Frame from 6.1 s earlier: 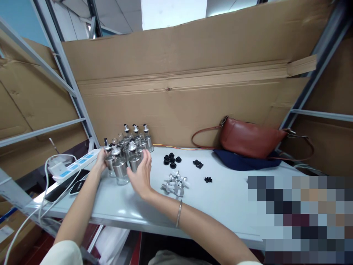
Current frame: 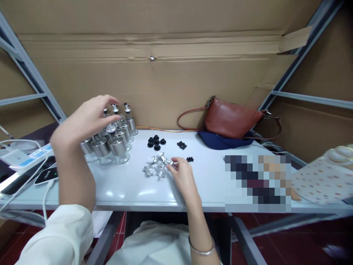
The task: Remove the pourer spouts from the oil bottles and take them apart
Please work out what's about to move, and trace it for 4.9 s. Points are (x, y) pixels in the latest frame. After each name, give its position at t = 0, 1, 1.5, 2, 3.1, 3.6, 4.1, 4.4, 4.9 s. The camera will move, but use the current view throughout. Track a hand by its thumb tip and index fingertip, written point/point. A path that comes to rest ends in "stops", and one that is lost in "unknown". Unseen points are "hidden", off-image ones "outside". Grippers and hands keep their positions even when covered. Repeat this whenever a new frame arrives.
steel-sleeved glass oil bottle: (118, 148) (145, 163) (174, 185) (173, 185) (177, 189) (177, 189) (179, 183) (178, 182) (132, 155)
silver metal pourer spout: (111, 129) (139, 138) (182, 163) (182, 161) (187, 159) (190, 156) (220, 161) (229, 163) (221, 161)
black pourer flip lever: hidden (139, 124) (187, 154) (185, 150) (189, 149) (194, 146) (209, 150) (217, 153) (232, 157)
black rubber pourer stopper: hidden hidden hidden hidden hidden (184, 163) (214, 163) (224, 165) (214, 162)
left hand: (120, 117)/(119, 106) (137, 124)/(136, 125) (184, 156)/(179, 158) (177, 184)/(188, 153) (181, 188)/(179, 186) (183, 191)/(174, 183) (182, 183)/(187, 172) (190, 174)/(186, 166) (137, 136)/(132, 135)
right hand: (169, 165)/(169, 161) (181, 163)/(178, 157) (175, 167)/(177, 155) (177, 165)/(177, 156) (181, 162)/(182, 158) (190, 156)/(188, 156) (234, 163)/(210, 157) (245, 165)/(220, 161) (228, 159)/(221, 160)

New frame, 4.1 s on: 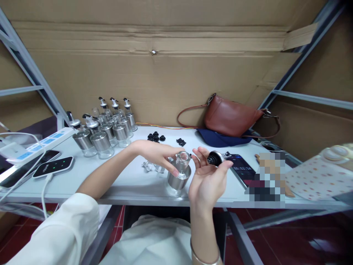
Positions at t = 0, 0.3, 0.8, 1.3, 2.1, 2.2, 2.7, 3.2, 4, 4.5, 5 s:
steel-sleeved glass oil bottle: (178, 177) (177, 176) (132, 149) (118, 141) stops
silver metal pourer spout: (219, 157) (228, 159) (220, 156) (202, 156) (187, 158) (184, 160) (187, 168) (191, 164) (190, 169) (201, 167) (208, 166)
black pourer flip lever: (209, 146) (217, 149) (231, 153) (213, 153) (195, 153) (189, 154) (188, 158) (192, 159) hidden hidden (173, 146)
black rubber pourer stopper: (213, 159) (223, 161) (214, 158) (196, 158) (184, 163) (182, 165) hidden hidden (190, 174) (199, 173) (205, 171)
left hand: (181, 178)/(186, 167) (189, 169)/(185, 162) (137, 131)/(132, 129) (118, 129)/(117, 127) (132, 126)/(132, 117) (143, 136)/(147, 127) (197, 165)/(197, 160) (198, 170)/(199, 151) (197, 165)/(196, 160) (189, 146)/(184, 149) (173, 143)/(173, 142)
right hand: (233, 159)/(209, 153) (243, 161)/(219, 157) (227, 154)/(220, 156) (203, 156)/(205, 154) (188, 158)/(192, 152) (183, 160)/(187, 152) (189, 154)/(183, 166) (197, 149)/(191, 164) (196, 162)/(187, 168) (208, 162)/(196, 166) (214, 161)/(203, 164)

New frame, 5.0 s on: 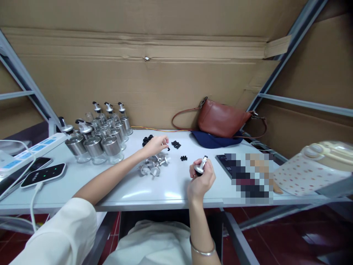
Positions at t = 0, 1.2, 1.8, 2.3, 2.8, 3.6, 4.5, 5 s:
silver metal pourer spout: (201, 167) (198, 166) (196, 165) (184, 167) (176, 158) (170, 168) (164, 157) (162, 156)
black pourer flip lever: (168, 149) (174, 146) (178, 146) hidden hidden hidden hidden hidden
black rubber pourer stopper: (199, 173) (196, 171) (194, 171) (183, 173) (177, 173) (167, 172) (162, 161) (160, 159)
small black spout cap: (206, 157) (203, 155) (200, 155) (190, 154) (180, 153) hidden (188, 157) (188, 160)
left hand: (168, 146)/(168, 145) (176, 149)/(174, 149) (176, 145)/(179, 145) (186, 163)/(189, 161) (181, 158)/(179, 156) (176, 164)/(190, 160) (167, 151)/(176, 151) (166, 150)/(174, 150)
right hand: (206, 162)/(196, 166) (204, 159)/(193, 164) (201, 158)/(191, 163) (189, 158)/(181, 165) (183, 156)/(180, 157) (179, 159)/(179, 171) (190, 157)/(186, 157) (187, 160)/(188, 161)

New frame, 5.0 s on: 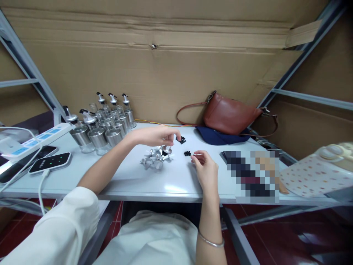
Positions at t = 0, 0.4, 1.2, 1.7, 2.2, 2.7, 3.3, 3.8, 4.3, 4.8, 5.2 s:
silver metal pourer spout: (167, 149) (167, 150) (166, 149) (177, 157) (190, 155) (190, 155) (186, 161) (176, 156) (175, 155) (178, 158) (186, 157)
black rubber pourer stopper: (164, 153) (164, 153) (164, 153) (173, 162) (181, 154) (184, 154) (181, 161) (173, 154) (171, 154) (172, 157) (172, 150)
left hand: (171, 143)/(179, 144) (171, 144)/(178, 144) (171, 145)/(177, 144) (184, 152)/(191, 151) (182, 167)/(201, 156) (183, 157)/(183, 152) (184, 168)/(178, 160) (173, 152)/(169, 157) (173, 147)/(165, 159) (175, 150)/(166, 162) (171, 153)/(172, 148)
right hand: (191, 155)/(192, 156) (193, 161)/(189, 159) (194, 162)/(185, 160) (177, 159)/(178, 162) (184, 155)/(185, 153) (192, 153)/(192, 164) (188, 155)/(194, 172) (179, 155)/(180, 169) (176, 160)/(173, 161) (180, 158)/(178, 169) (192, 155)/(188, 168)

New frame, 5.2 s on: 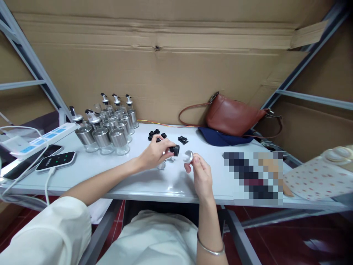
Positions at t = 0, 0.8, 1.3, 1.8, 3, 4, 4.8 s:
steel-sleeved glass oil bottle: (103, 138) (103, 138) (103, 138) (103, 138) (105, 139) (149, 175) (181, 183)
silver metal pourer spout: (189, 157) (178, 157) (172, 157) (172, 157) hidden hidden hidden
black rubber pourer stopper: (174, 150) (150, 141) (151, 141) hidden (153, 141) stops
left hand: (173, 153)/(174, 148) (150, 142)/(152, 140) (150, 140)/(152, 136) (166, 142)/(168, 145) (103, 125)/(87, 109) (146, 161)/(145, 157) (186, 162)/(187, 153)
right hand: (195, 155)/(191, 168) (184, 158)/(179, 157) (178, 164)/(175, 160) (178, 164)/(175, 157) (188, 159)/(187, 152) (203, 165)/(199, 155) (192, 161)/(183, 148)

